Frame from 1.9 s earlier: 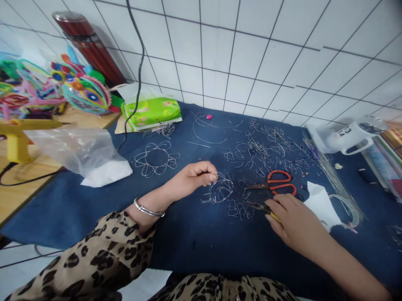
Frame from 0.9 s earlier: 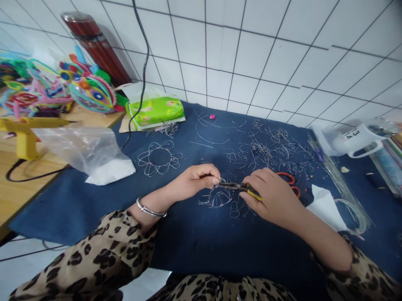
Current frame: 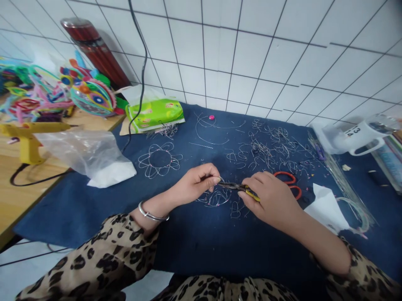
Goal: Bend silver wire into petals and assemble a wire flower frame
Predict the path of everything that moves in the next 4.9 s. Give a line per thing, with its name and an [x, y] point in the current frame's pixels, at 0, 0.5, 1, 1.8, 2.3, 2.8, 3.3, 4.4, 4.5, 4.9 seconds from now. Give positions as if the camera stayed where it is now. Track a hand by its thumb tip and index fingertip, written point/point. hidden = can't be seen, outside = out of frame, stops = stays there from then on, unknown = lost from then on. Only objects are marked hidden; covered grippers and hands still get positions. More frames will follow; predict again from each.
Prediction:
right hand: [243, 193]/[244, 188] [243, 193]/[243, 188] [242, 194]/[244, 191] [245, 193]/[244, 189] [243, 194]/[243, 190] [244, 194]/[243, 190] [244, 194]/[242, 190] [242, 197]/[242, 196] [242, 197]/[242, 195] [248, 199]/[247, 193]

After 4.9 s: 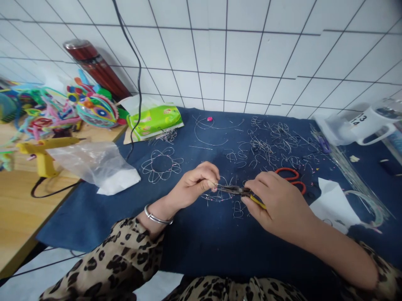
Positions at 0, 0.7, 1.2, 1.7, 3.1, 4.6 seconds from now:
yellow-handled pliers: [244, 192] [243, 197] [237, 198] stops
silver wire flower frame: [219, 191] [218, 197] [215, 204] stops
left hand: [214, 183]/[215, 187] [214, 187]/[217, 191] [214, 186]/[214, 192] [213, 187]/[215, 192] [210, 188]/[213, 193] [213, 190]/[214, 197]
right hand: [246, 198]/[246, 192] [244, 202]/[243, 197] [240, 203]/[244, 203] stops

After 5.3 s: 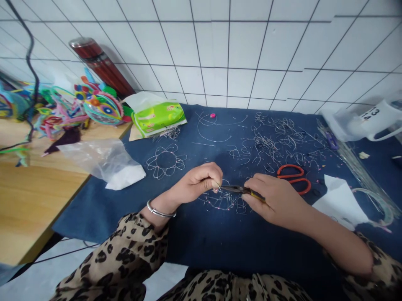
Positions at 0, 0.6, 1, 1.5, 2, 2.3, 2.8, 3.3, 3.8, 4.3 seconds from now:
yellow-handled pliers: [244, 191] [279, 217] [282, 210] [288, 200] stops
silver wire flower frame: [218, 198] [222, 195] [222, 193] [223, 191] [228, 195] [229, 196] [228, 200] [230, 200] [232, 198] [233, 203]
left hand: [219, 183]/[218, 189] [220, 184]/[222, 185] [219, 180]/[220, 180] [219, 180]/[219, 181] [222, 184]/[227, 178] [221, 184]/[227, 184] [223, 185]/[226, 189] stops
right hand: [247, 197]/[247, 194] [281, 223]/[279, 215] [250, 202]/[248, 184] [236, 193]/[239, 193] [238, 189]/[236, 191] [239, 189]/[240, 191] [235, 198]/[230, 186] [232, 200]/[236, 199] [235, 195]/[236, 199] [234, 196]/[232, 189]

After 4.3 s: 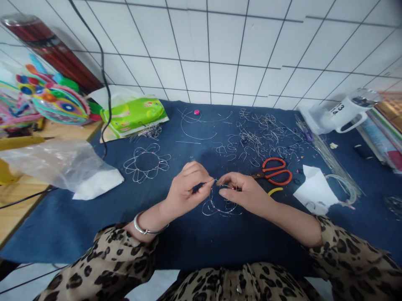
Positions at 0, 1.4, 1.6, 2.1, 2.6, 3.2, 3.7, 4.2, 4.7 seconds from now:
yellow-handled pliers: [271, 191] hidden hidden hidden [266, 208] [268, 212] [262, 202] [229, 180] [229, 180]
silver wire flower frame: [221, 199] [225, 195] [225, 195] [220, 190] [214, 190] [204, 193] [204, 191] stops
left hand: [211, 183]/[213, 185] [215, 195]/[217, 200] [215, 196]/[218, 199] [209, 179]/[211, 183] [204, 174]/[205, 181] [198, 172]/[203, 175] stops
right hand: [221, 192]/[219, 186] [220, 196]/[224, 196] [221, 196]/[225, 196] [230, 194]/[226, 180] [271, 216]/[262, 199] [277, 217]/[270, 203] [262, 207]/[260, 193] [227, 186]/[230, 176] [229, 186]/[231, 178]

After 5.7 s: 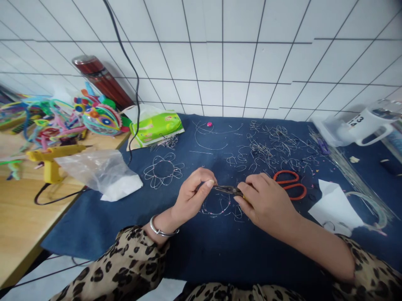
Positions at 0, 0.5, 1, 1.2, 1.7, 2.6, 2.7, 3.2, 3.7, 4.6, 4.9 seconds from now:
yellow-handled pliers: [238, 192] [238, 192] [239, 192] [247, 185] [246, 182] [252, 181] [249, 188] [239, 203] stops
silver wire flower frame: [216, 201] [217, 201] [217, 200] [217, 200] [229, 202] [234, 197] [232, 196] [230, 190] stops
left hand: [212, 182]/[215, 187] [213, 184]/[216, 187] [211, 182]/[214, 186] [211, 181]/[214, 185] [217, 186]/[219, 185] [215, 188]/[219, 191] [214, 186]/[218, 189] [213, 185]/[218, 187] [215, 188]/[219, 186] stops
right hand: [239, 196]/[239, 189] [239, 197]/[240, 190] [241, 197]/[242, 189] [240, 196]/[241, 189] [240, 194]/[239, 190] [245, 189]/[246, 185] [246, 195]/[246, 191] [237, 203]/[239, 218] stops

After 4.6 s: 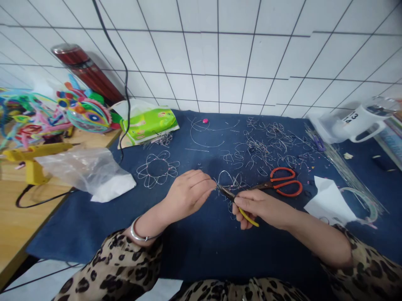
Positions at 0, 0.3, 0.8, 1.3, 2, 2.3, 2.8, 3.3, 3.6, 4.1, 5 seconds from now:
yellow-handled pliers: [236, 201] [236, 201] [236, 201] [237, 202] [248, 193] [239, 193] [235, 200] [238, 196] [237, 198] [237, 199] [238, 190]
silver wire flower frame: [229, 187] [228, 186] [229, 188] [229, 189] [223, 193] [219, 200] [210, 206] [207, 204] [209, 205] stops
left hand: [211, 189]/[217, 187] [211, 188]/[215, 185] [209, 190]/[217, 189] [208, 192]/[218, 191] [210, 186]/[213, 188] [209, 188]/[212, 190] [206, 192]/[211, 195] [207, 191]/[210, 194] [211, 190]/[213, 193] [212, 191]/[216, 194] [213, 190]/[218, 188]
right hand: [233, 199]/[236, 214] [233, 202]/[235, 214] [234, 199]/[236, 213] [233, 199]/[237, 211] [245, 200]/[243, 195] [239, 198]/[240, 192] [235, 206]/[235, 199] [239, 202]/[238, 195] [237, 203]/[238, 196] [237, 206]/[235, 201] [233, 196]/[231, 194]

